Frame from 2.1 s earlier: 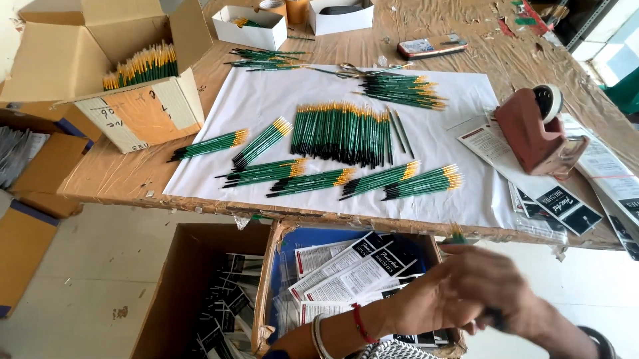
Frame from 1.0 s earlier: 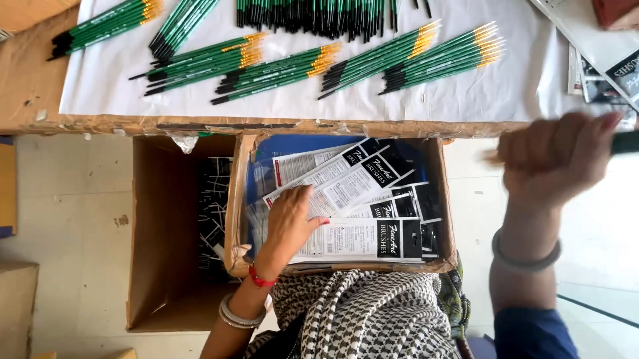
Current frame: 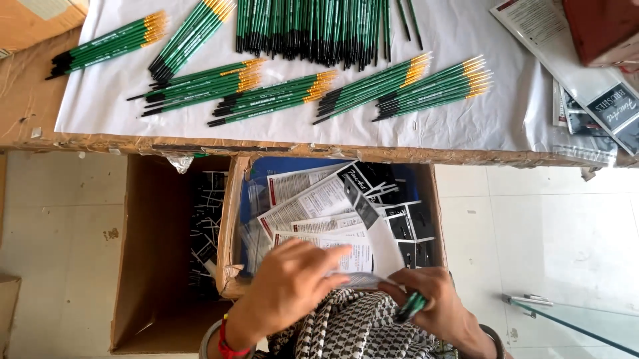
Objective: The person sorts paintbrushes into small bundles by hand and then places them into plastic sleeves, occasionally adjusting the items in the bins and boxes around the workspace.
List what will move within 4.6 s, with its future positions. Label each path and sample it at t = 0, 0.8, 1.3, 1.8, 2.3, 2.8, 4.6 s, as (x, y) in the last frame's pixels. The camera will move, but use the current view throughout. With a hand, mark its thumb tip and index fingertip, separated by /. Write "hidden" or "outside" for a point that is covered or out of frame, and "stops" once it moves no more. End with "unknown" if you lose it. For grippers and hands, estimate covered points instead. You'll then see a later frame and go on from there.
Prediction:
bundle of green paintbrushes: (411, 302) (438, 278) (468, 346) hidden hidden hidden hidden
printed plastic brush sleeve: (371, 234) (350, 247) (359, 238) (393, 259) (393, 215) (393, 207) hidden
left hand: (344, 284)/(347, 266) (386, 294)/(384, 276) (384, 290)/(396, 277) (392, 283)/(377, 276) (321, 245)/(306, 208) (313, 272)/(326, 267) (304, 236)/(309, 215)
right hand: (383, 290)/(387, 285) (401, 257)/(405, 258) (426, 326)/(410, 308) (396, 284)/(374, 243) (413, 237)/(413, 213) (425, 215)/(422, 199) (357, 267)/(348, 248)

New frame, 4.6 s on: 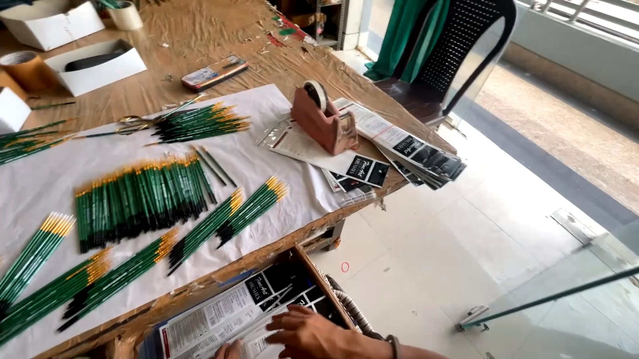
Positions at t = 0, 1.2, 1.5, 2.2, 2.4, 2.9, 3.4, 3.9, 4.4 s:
bundle of green paintbrushes: (252, 210) (252, 210) (252, 210) (252, 210) (252, 210) (252, 210) (252, 210) (252, 210) (273, 206)
printed plastic brush sleeve: hidden (393, 132) (393, 131) (386, 128) (403, 132) (408, 231) (285, 297) (286, 356) (285, 350)
left hand: outside/(240, 342) (418, 157)/(419, 158) (426, 166)/(416, 158) (410, 145)/(416, 130) (433, 150)/(442, 142) (391, 297)/(402, 288) (276, 278)/(269, 248) outside outside/(275, 355)
right hand: (281, 354)/(266, 341) (430, 197)/(439, 168) (421, 193)/(440, 159) (428, 183)/(419, 154) (411, 183)/(408, 176) (418, 216)/(414, 204) (288, 273)/(286, 266) (252, 257)/(243, 229) (271, 225)/(265, 196)

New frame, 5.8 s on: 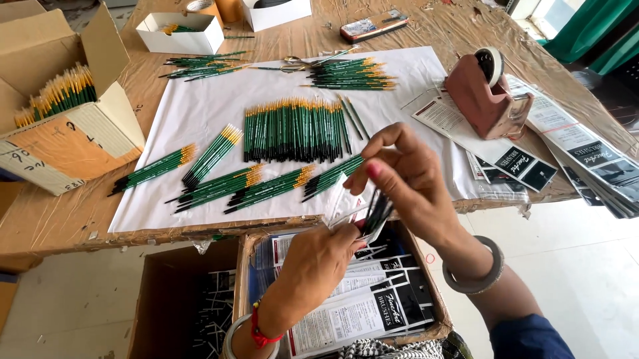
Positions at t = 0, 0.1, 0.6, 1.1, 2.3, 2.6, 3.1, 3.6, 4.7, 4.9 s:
bundle of green paintbrushes: (334, 176) (334, 176) (334, 176) (334, 176) (462, 125) (465, 176) (368, 244) hidden hidden hidden
printed plastic brush sleeve: (351, 217) (361, 226) (345, 228) hidden hidden hidden hidden hidden hidden hidden
printed plastic brush sleeve: hidden hidden hidden (339, 249) (337, 267) (340, 247) (352, 247) (351, 261) hidden hidden
left hand: (361, 243)/(351, 240) (365, 240)/(353, 240) (327, 247)/(316, 237) (357, 278)/(359, 260) (355, 287)/(353, 284) (356, 278)/(355, 255) (367, 270)/(362, 259) (352, 274)/(339, 277) (325, 271)/(328, 263) (431, 253)/(436, 246)
right hand: (372, 165)/(369, 161) (375, 164)/(355, 181) (376, 255)/(373, 241) (372, 246)/(360, 245) (448, 131)/(450, 134) (465, 171)/(449, 195) (372, 226)/(367, 220) (361, 292)/(358, 262) (450, 240)/(451, 232) (558, 213)/(574, 197)

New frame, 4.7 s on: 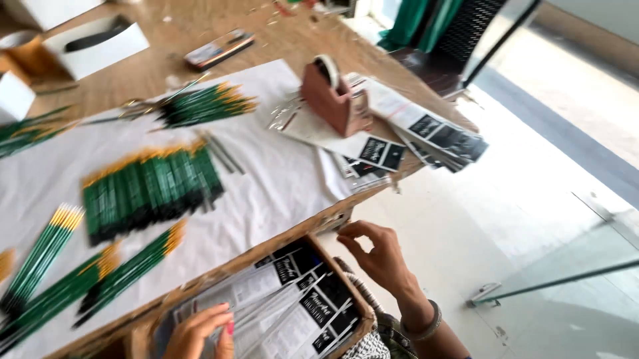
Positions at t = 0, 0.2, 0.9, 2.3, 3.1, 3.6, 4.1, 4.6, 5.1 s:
bundle of green paintbrushes: (130, 273) (130, 273) (130, 273) (130, 273) (130, 273) (130, 273) (135, 261) (155, 278) (254, 232)
printed plastic brush sleeve: hidden hidden (396, 111) (458, 170) (280, 312) (227, 351) (253, 334) (245, 330) (221, 333)
left hand: (224, 325)/(225, 316) (320, 267)/(323, 258) (427, 128)/(426, 129) (460, 212)/(491, 195) (287, 322)/(264, 281) (260, 358)/(238, 340) (267, 354)/(259, 335) (260, 356)/(255, 338) (222, 335)/(212, 307)
right hand: (337, 245)/(335, 237) (412, 190)/(418, 174) (435, 172)/(451, 138) (432, 173)/(451, 147) (290, 323)/(281, 295) (234, 323)/(250, 323) (158, 264)/(136, 230) (164, 271)/(155, 270) (258, 226)/(255, 253)

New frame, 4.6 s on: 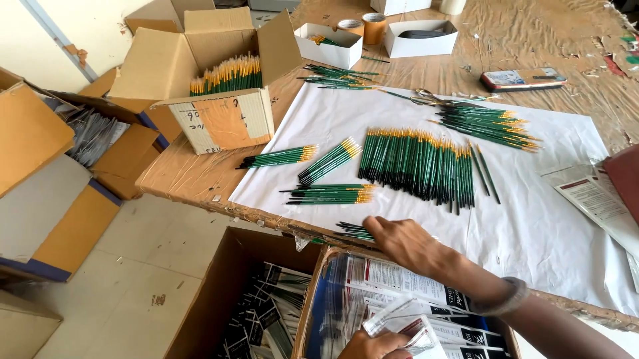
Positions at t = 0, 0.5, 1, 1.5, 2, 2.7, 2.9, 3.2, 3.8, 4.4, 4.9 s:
bundle of green paintbrushes: (377, 233) (544, 268) (507, 324) hidden hidden hidden hidden hidden hidden hidden hidden
bundle of green paintbrushes: (329, 193) (329, 193) (329, 193) (329, 193) (329, 193) (329, 193) (329, 193) (329, 193) (329, 193) (335, 210) (526, 234)
printed plastic brush sleeve: (407, 327) (419, 316) (458, 313) (434, 293) (400, 296) (422, 324) outside hidden hidden hidden hidden
printed plastic brush sleeve: hidden hidden hidden hidden hidden (373, 272) (332, 266) (382, 290) (386, 318) (382, 311) (382, 254)
left hand: outside/(411, 341) (419, 318)/(422, 291) (461, 333)/(448, 318) (438, 314)/(428, 303) (397, 324)/(408, 289) (376, 302)/(376, 264) (328, 275)/(324, 247) (401, 316)/(403, 288) outside/(394, 356) (378, 338)/(381, 335) (409, 297)/(412, 268)
right hand: (384, 233)/(378, 228) (550, 266)/(509, 283) (542, 265)/(499, 284) (462, 334)/(463, 320) (419, 338)/(421, 312) (437, 343)/(428, 326) (507, 352)/(489, 346) (455, 312)/(429, 287) (356, 221)/(355, 202) (335, 214)/(335, 208) (515, 226)/(499, 252)

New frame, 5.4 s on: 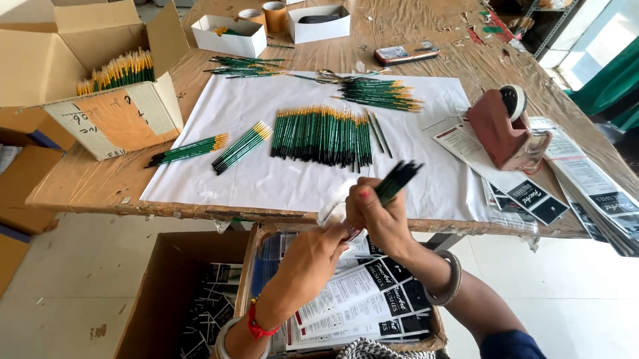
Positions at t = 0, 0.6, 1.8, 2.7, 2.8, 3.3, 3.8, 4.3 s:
bundle of green paintbrushes: (384, 189) hidden hidden (347, 247) stops
bundle of green paintbrushes: (242, 147) (242, 147) (242, 147) (242, 147) (242, 147) (240, 149) (225, 127) (381, 163)
printed plastic brush sleeve: (339, 214) (342, 222) hidden (349, 249) stops
printed plastic brush sleeve: hidden hidden (303, 240) (298, 206) (296, 206) (292, 201) (290, 204) (295, 209)
left hand: (348, 245)/(344, 236) (343, 241)/(333, 239) (314, 242)/(306, 215) (291, 209)/(293, 198) (291, 210)/(293, 199) stops
right hand: (374, 184)/(373, 206) (423, 232)/(414, 214) (324, 242)/(321, 224) (280, 135)/(276, 128) (268, 144)/(259, 132) (257, 152)/(246, 148) (229, 129)/(227, 122) (376, 161)/(377, 176)

